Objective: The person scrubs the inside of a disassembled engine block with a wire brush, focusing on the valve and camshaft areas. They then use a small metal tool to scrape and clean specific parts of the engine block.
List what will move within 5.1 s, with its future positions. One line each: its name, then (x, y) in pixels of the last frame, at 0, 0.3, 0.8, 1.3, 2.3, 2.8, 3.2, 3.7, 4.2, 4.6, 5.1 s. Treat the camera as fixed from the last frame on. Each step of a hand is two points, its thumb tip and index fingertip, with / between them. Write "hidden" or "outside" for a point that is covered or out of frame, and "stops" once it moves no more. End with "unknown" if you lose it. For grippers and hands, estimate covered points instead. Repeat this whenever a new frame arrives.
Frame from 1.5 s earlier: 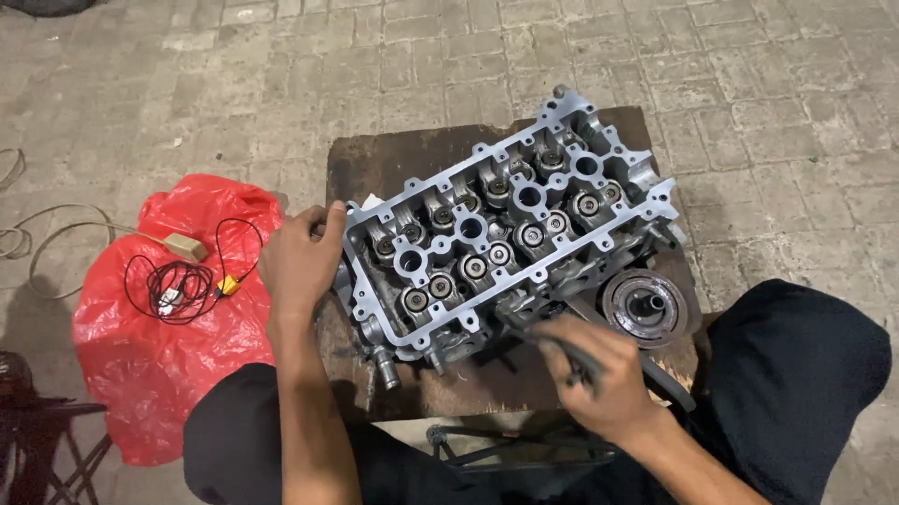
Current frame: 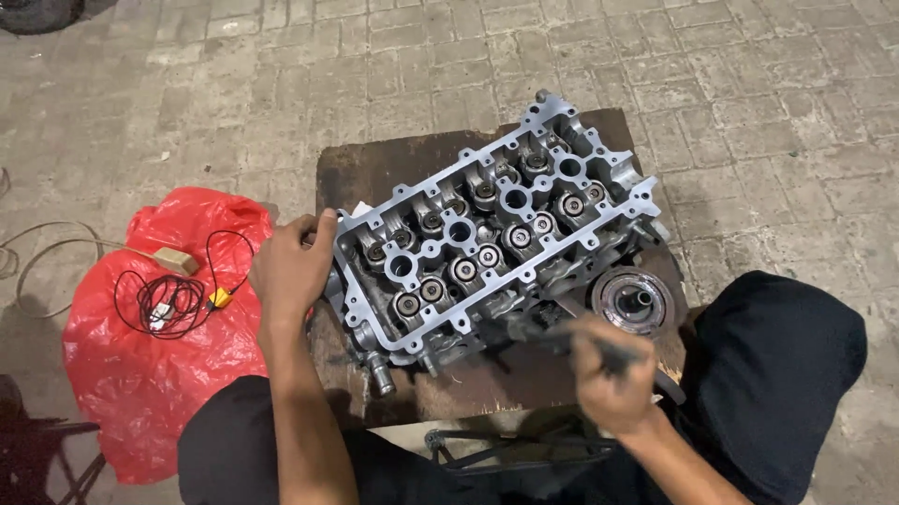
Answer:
dark-handled cleaning brush: (569, 341) (556, 380) (546, 309) (538, 346) (530, 364) (541, 294) (535, 349) (547, 286) (536, 370) (520, 297) (529, 353)
small bent metal tool: (607, 365) (582, 411) (569, 388) (559, 369) hidden hidden (553, 376) (551, 388) (550, 399) hidden hidden
left hand: (328, 210)/(324, 253) (328, 211)/(326, 252) (330, 209)/(325, 250) (336, 213)/(330, 234) (329, 209)/(329, 243) (330, 209)/(329, 238) (329, 210)/(328, 240) (338, 213)/(331, 235) (337, 215)/(331, 239) (336, 215)/(331, 238) (328, 213)/(327, 251)
right hand: (581, 337)/(557, 337) (556, 389)/(536, 365) (546, 291)/(561, 331) (521, 349)/(516, 331) (514, 365)/(509, 355) (520, 296)/(543, 344) (522, 353)/(511, 341) (532, 267)/(527, 304) (521, 369)/(506, 358) (504, 293)/(521, 333) (513, 351)/(498, 340)

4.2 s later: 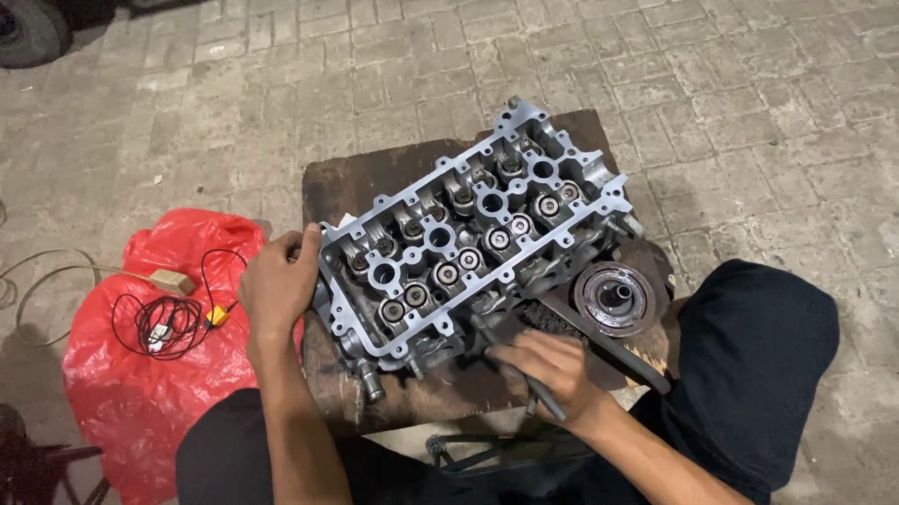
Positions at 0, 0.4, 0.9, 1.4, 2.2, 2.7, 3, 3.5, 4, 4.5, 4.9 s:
dark-handled cleaning brush: (520, 369) (497, 299) (509, 353) (531, 303) (558, 314) (579, 353) (593, 385) (596, 367) (678, 287) (591, 338) (629, 366)
small bent metal tool: (534, 397) hidden hidden hidden (586, 322) (589, 349) (617, 378) (634, 357) (723, 276) (630, 335) (669, 360)
left hand: (319, 229)/(317, 253) (318, 229)/(316, 252) (311, 228)/(312, 265) (317, 230)/(313, 250) (291, 225)/(288, 225) (528, 363)/(528, 345) (580, 423)/(540, 430) (552, 408)/(514, 437) (463, 342)/(435, 391) (547, 383)/(527, 303) (559, 405)/(532, 397)
right hand: (504, 369)/(490, 360) (481, 296)/(501, 334) (495, 351)/(480, 342) (545, 283)/(534, 326) (588, 276)/(550, 302) (606, 321)/(567, 348) (604, 356)/(587, 391) (617, 328)/(596, 363) (740, 236)/(700, 274) (641, 299)/(612, 328) (671, 323)/(640, 358)

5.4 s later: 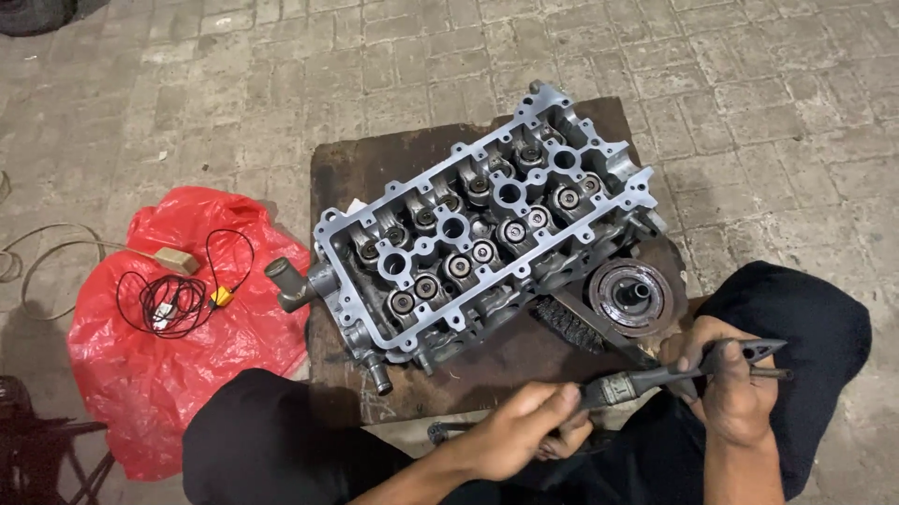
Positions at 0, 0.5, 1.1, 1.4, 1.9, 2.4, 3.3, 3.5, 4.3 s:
dark-handled cleaning brush: (663, 376) (661, 376) (618, 372) (616, 349) (611, 366) (603, 408) (539, 352) (539, 351) (522, 341)
small bent metal tool: (723, 370) (722, 376) (643, 391) (754, 355) (696, 380) (628, 415) (567, 372) (563, 373) (528, 362)
left hand: (571, 392)/(561, 440) (567, 378)/(533, 418) (521, 355)/(498, 397) (516, 352)/(512, 414) (520, 354)/(514, 413) (525, 367)/(525, 415) (475, 322)/(499, 357) (469, 327)/(499, 360) (492, 368)/(465, 344)
right hand: (727, 341)/(682, 370) (720, 355)/(674, 374) (600, 389)/(587, 370) (723, 366)/(708, 297) (642, 377)/(633, 351) (602, 436)/(584, 410) (565, 368)/(531, 310) (563, 369)/(533, 322) (525, 356)/(535, 350)

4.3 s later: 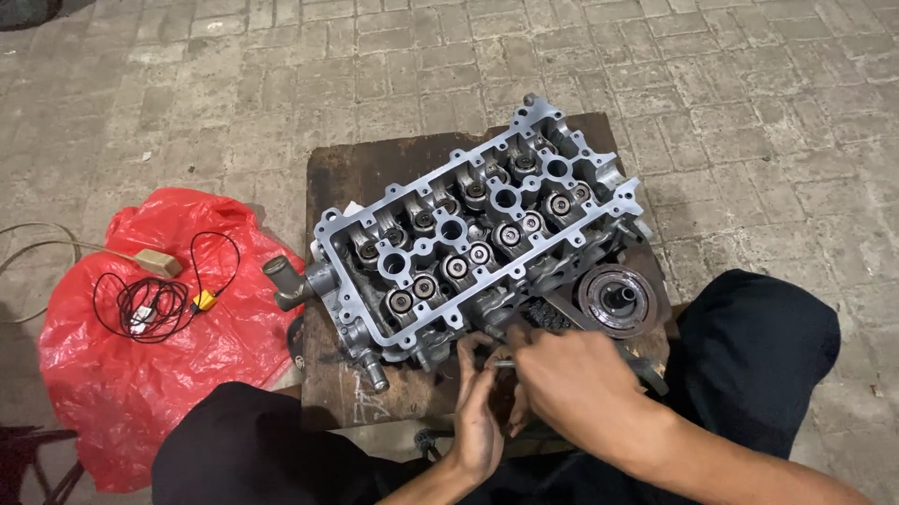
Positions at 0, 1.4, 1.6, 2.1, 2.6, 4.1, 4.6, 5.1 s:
dark-handled cleaning brush: (517, 341) (530, 315) (559, 324) (499, 363) (527, 359) (617, 394) (751, 384) (609, 376)
small bent metal tool: (523, 362) (558, 327) (604, 351) (581, 370) (558, 388) (652, 403) (809, 376) (636, 389)
left hand: (486, 369)/(458, 347) (562, 444)/(563, 442) (561, 459)/(561, 454) (561, 467)/(556, 461) (559, 476)/(553, 470) (543, 403)/(544, 387) (590, 497)/(582, 500) (570, 401)/(539, 385)
right hand: (520, 355)/(529, 350) (535, 314)/(540, 332) (575, 327)/(558, 315) (495, 362)/(480, 345) (517, 364)/(514, 348) (641, 372)/(614, 387) (820, 351)/(778, 379) (622, 355)/(604, 371)

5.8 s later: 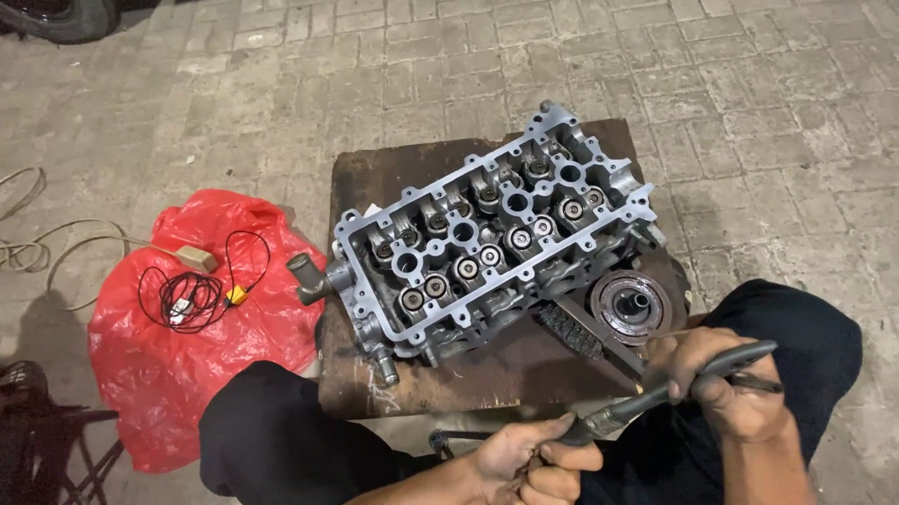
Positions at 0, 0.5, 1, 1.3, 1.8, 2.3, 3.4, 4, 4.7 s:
dark-handled cleaning brush: (660, 396) (651, 386) (649, 393) (651, 433) (615, 392) (606, 402) (521, 346) (528, 338) (526, 351)
small bent metal tool: (723, 376) (697, 389) (706, 394) (738, 452) (666, 404) (668, 421) (545, 377) (557, 363) (556, 386)
left hand: (571, 417)/(544, 453) (559, 410)/(544, 440) (557, 386)/(525, 423) (560, 401)/(523, 429) (520, 366)/(524, 398) (520, 367)/(510, 410) (520, 367)/(529, 420) (546, 385)/(539, 439) (551, 386)/(538, 439)
right hand: (703, 388)/(678, 396) (693, 371)/(651, 374) (664, 401)/(651, 403) (745, 463)/(651, 469) (619, 390)/(623, 403) (609, 409)/(609, 406) (526, 363)/(508, 333) (518, 348)/(507, 329) (515, 357)/(514, 339)

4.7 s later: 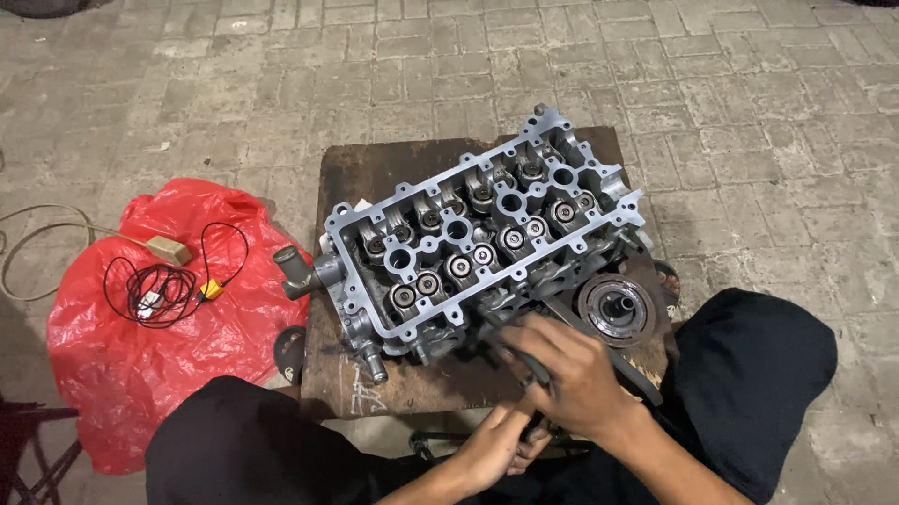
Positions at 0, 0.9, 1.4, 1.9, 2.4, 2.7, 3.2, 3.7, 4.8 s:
dark-handled cleaning brush: (515, 351) (590, 375) (599, 409) (580, 391) (605, 432) (575, 366) (575, 358) (584, 349) (416, 155)
small bent metal tool: (545, 386) (622, 395) (643, 389) (621, 360) (652, 382) (630, 317) (621, 310) (649, 304) (663, 292)
left hand: (539, 386)/(525, 438) (552, 387)/(550, 344) (578, 455)/(543, 463) (556, 423)/(564, 411) (546, 477)/(547, 472) (547, 422)/(524, 452) (551, 419)/(517, 429) (528, 381)/(511, 421) (379, 204)/(369, 224)
right hand: (504, 357)/(504, 338) (605, 363)/(589, 371) (621, 414)/(590, 389) (602, 385)/(599, 390) (647, 415)/(634, 405) (605, 339)/(589, 314) (596, 320)/(590, 310) (629, 301)/(624, 292) (641, 282)/(625, 261)

